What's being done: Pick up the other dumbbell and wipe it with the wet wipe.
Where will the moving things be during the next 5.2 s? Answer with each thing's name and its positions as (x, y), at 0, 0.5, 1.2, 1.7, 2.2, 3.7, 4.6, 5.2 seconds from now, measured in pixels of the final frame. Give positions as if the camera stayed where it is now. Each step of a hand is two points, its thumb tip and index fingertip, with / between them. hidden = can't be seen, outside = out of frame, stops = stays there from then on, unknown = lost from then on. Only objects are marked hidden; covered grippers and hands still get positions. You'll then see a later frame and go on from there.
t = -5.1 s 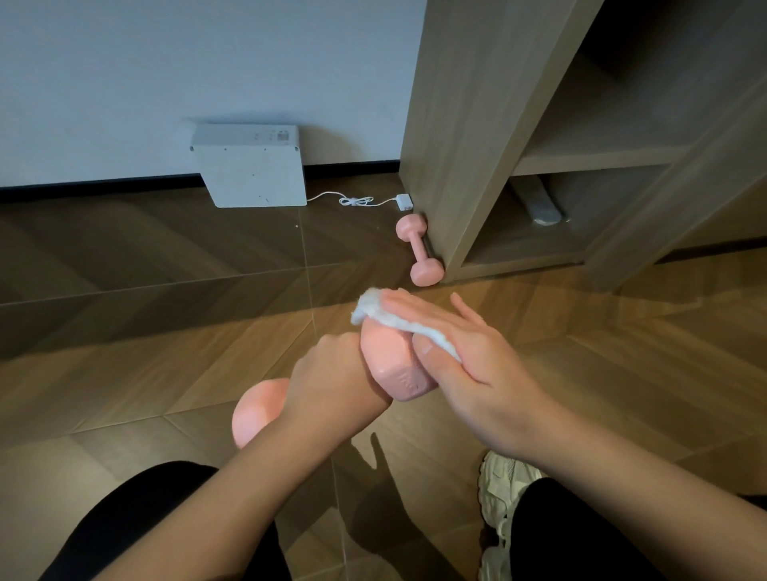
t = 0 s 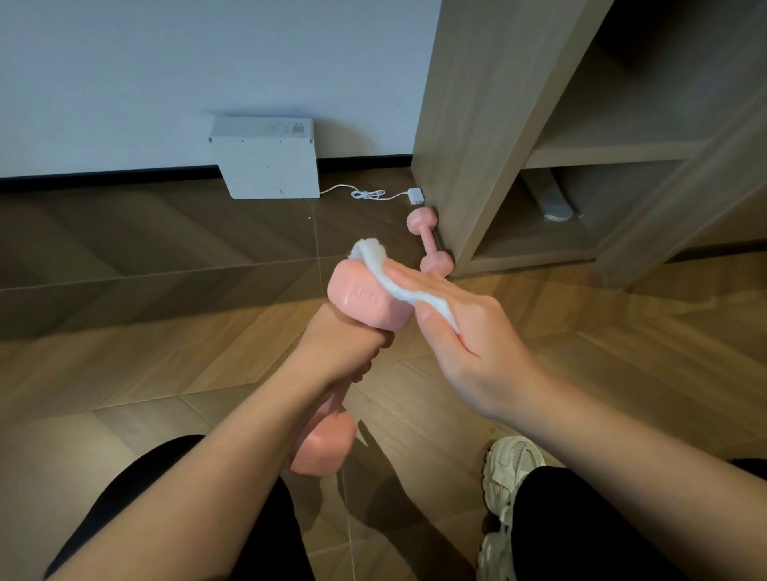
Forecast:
pink dumbbell: (345, 371) (349, 378) (354, 388) (368, 300) (291, 262) (263, 273) (280, 257) (271, 273)
white wet wipe: (401, 287) (412, 291) (424, 294) (478, 286) (417, 301) (372, 309) (401, 270) (366, 286)

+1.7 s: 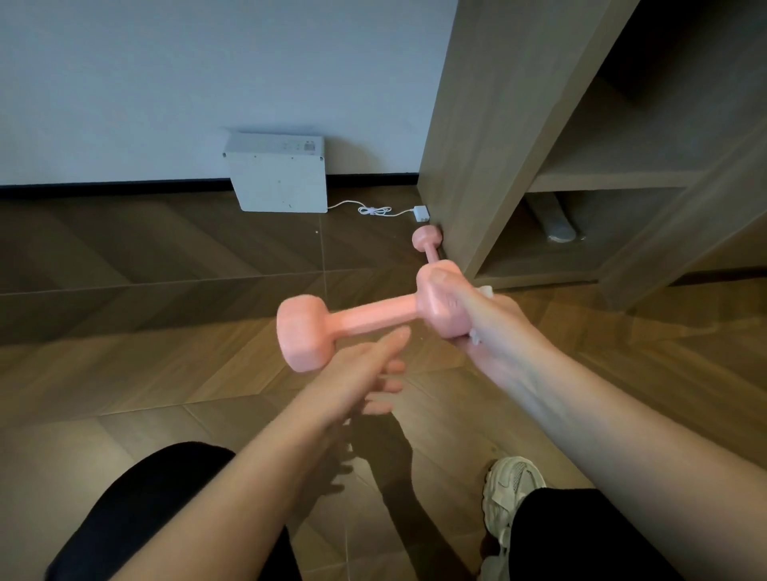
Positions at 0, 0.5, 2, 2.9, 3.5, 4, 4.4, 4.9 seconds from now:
pink dumbbell: (374, 316) (304, 279) (276, 289) (294, 275) (283, 289) (285, 290) (281, 291) (280, 297)
white wet wipe: (482, 307) (423, 321) (380, 327) (410, 291) (376, 306) (370, 313) (369, 303) (357, 304)
left hand: (407, 331)/(411, 349) (313, 236)/(299, 268) (293, 242)/(270, 276) (280, 214)/(288, 246) (277, 234)/(270, 262) (282, 234)/(271, 264) (282, 237)/(274, 262) (281, 245)/(269, 270)
right hand: (431, 276)/(444, 293) (378, 317)/(369, 296) (329, 374)/(333, 304) (345, 363)/(356, 277) (347, 362)/(368, 291) (349, 376)/(356, 278) (346, 386)/(356, 286) (339, 384)/(347, 287)

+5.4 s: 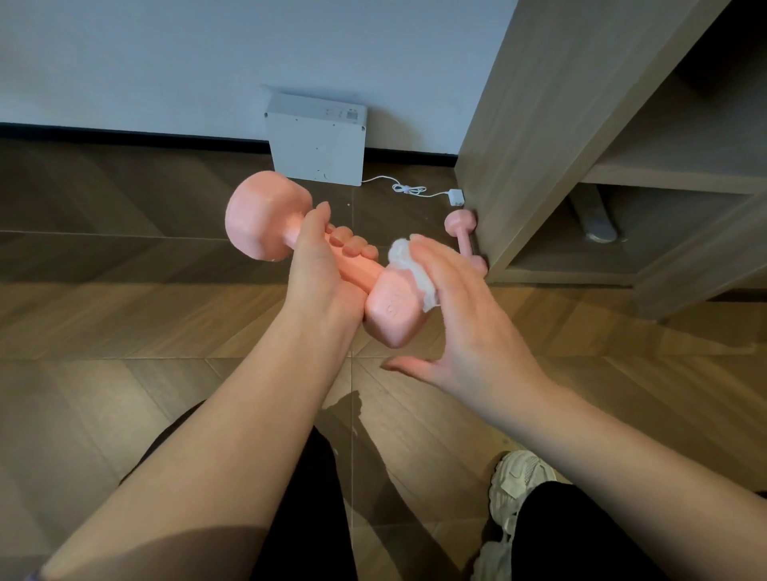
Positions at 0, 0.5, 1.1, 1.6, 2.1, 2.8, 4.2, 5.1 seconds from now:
pink dumbbell: (337, 260) (337, 238) (332, 249) (331, 251) (338, 230) (319, 249) (315, 254) (331, 246)
white wet wipe: (413, 271) (446, 235) (434, 248) (429, 249) (437, 230) (416, 257) (392, 260) (416, 262)
left hand: (339, 203)/(332, 230) (324, 176)/(314, 212) (321, 187)/(310, 220) (322, 196)/(312, 226) (327, 159)/(326, 199) (314, 187)/(308, 215) (298, 187)/(300, 218) (312, 167)/(318, 207)
right hand: (381, 360)/(404, 251) (399, 321)/(417, 241) (395, 329)/(410, 242) (398, 312)/(403, 256) (394, 308)/(413, 234) (387, 306)/(403, 236) (377, 337)/(393, 244) (375, 364)/(395, 237)

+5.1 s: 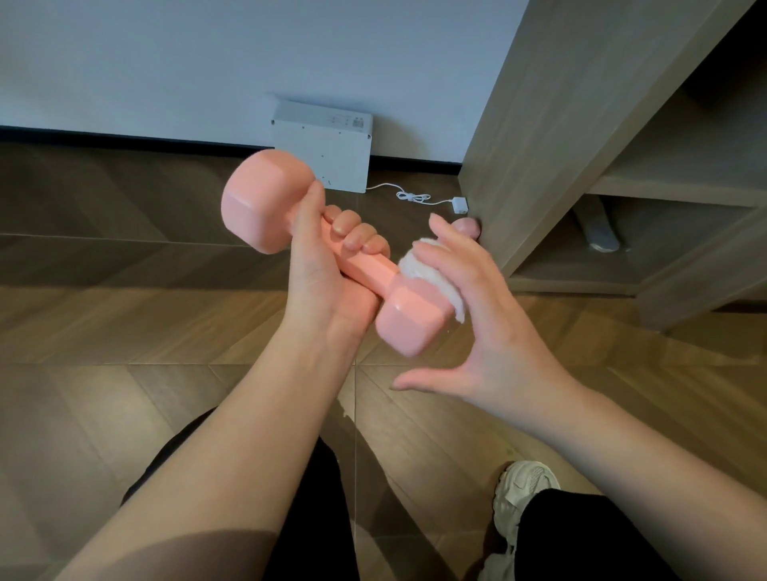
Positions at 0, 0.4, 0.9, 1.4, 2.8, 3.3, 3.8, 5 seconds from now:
pink dumbbell: (345, 258) (349, 249) (333, 269) (338, 271) (344, 268) (337, 274) (349, 283) (360, 276)
white wet wipe: (431, 276) (449, 250) (432, 265) (424, 275) (422, 276) (412, 308) (408, 322) (417, 323)
left hand: (327, 179)/(333, 219) (335, 182)/(326, 222) (323, 212)/(315, 244) (331, 214)/(320, 248) (338, 210)/(334, 235) (339, 209)/(323, 239) (364, 219)/(345, 246) (383, 210)/(363, 236)
right hand: (389, 377)/(411, 250) (395, 333)/(422, 240) (388, 341)/(407, 254) (391, 335)/(409, 263) (386, 359)/(408, 261) (393, 352)/(398, 285) (382, 388)/(388, 305) (377, 383)/(397, 325)

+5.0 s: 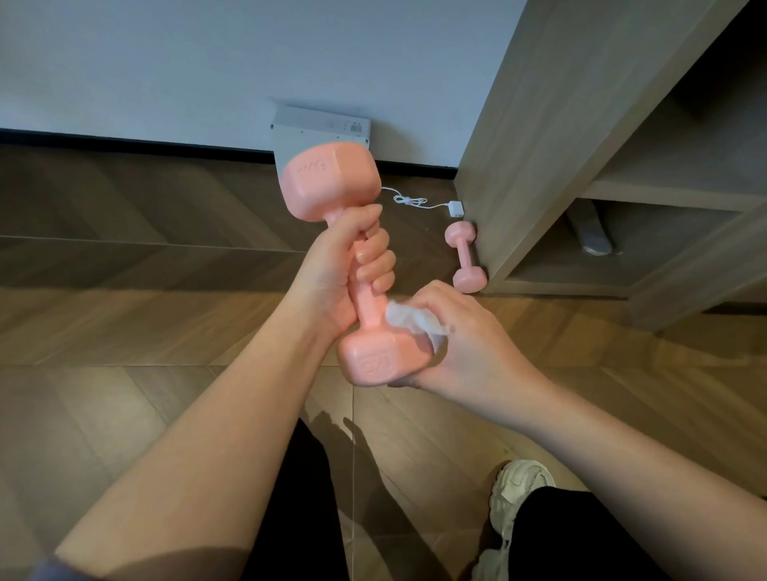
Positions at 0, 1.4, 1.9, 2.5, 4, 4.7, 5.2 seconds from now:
pink dumbbell: (361, 276) (369, 281) (366, 280) (386, 276) (371, 267) stops
white wet wipe: (416, 321) (422, 327) (407, 334) (424, 320) (415, 311) (411, 318) (411, 324)
left hand: (383, 212)/(364, 237) (396, 218)/(370, 248) (394, 223)/(377, 249) (413, 218)/(397, 238) (393, 213)/(385, 226) (405, 223)/(384, 254) (392, 217)/(376, 247)
right hand: (377, 379)/(396, 323) (386, 372)/(404, 339) (409, 375)/(406, 333) (393, 370)/(398, 321) (384, 360)/(388, 308) (414, 350)/(391, 324) (392, 380)/(407, 320)

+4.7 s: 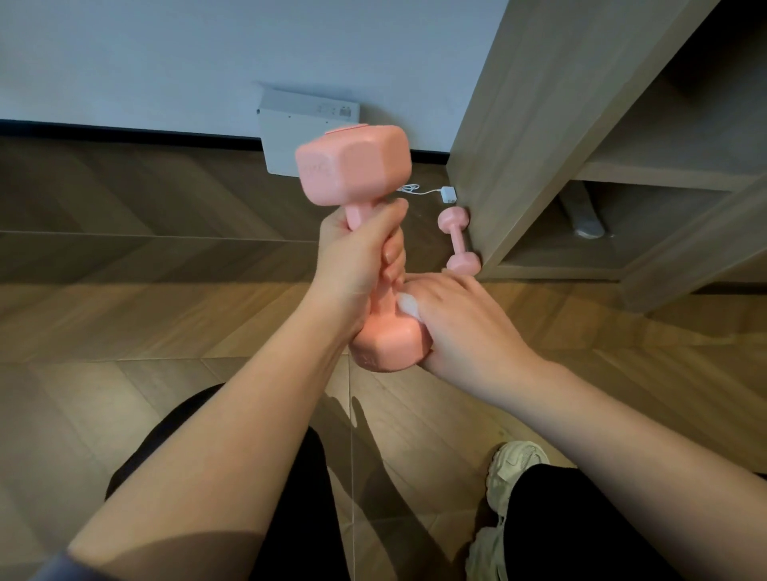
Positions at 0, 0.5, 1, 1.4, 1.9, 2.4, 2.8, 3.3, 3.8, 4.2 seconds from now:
pink dumbbell: (375, 259) (369, 259) (380, 251) (367, 265) (365, 258) (365, 268) (369, 272) (371, 244) (337, 259) (344, 261)
white wet wipe: (409, 305) (409, 311) (429, 297) (410, 306) (403, 299) (414, 310) (411, 317) (419, 295) (394, 310) (391, 307)
left hand: (402, 208)/(381, 239) (389, 202)/(373, 233) (403, 197)/(403, 218) (391, 205)/(370, 236) (390, 192)/(373, 228) (394, 201)/(366, 244) (405, 205)/(376, 241) (377, 187)/(389, 197) (359, 192)/(340, 230) (364, 192)/(349, 229)
right hand: (412, 337)/(389, 312) (390, 367)/(405, 306) (403, 372)/(397, 298) (410, 355)/(394, 297) (378, 376)/(390, 288) (396, 381)/(381, 298) (401, 370)/(393, 307) (388, 360)/(382, 286) (393, 344)/(383, 300) (407, 336)/(389, 305)

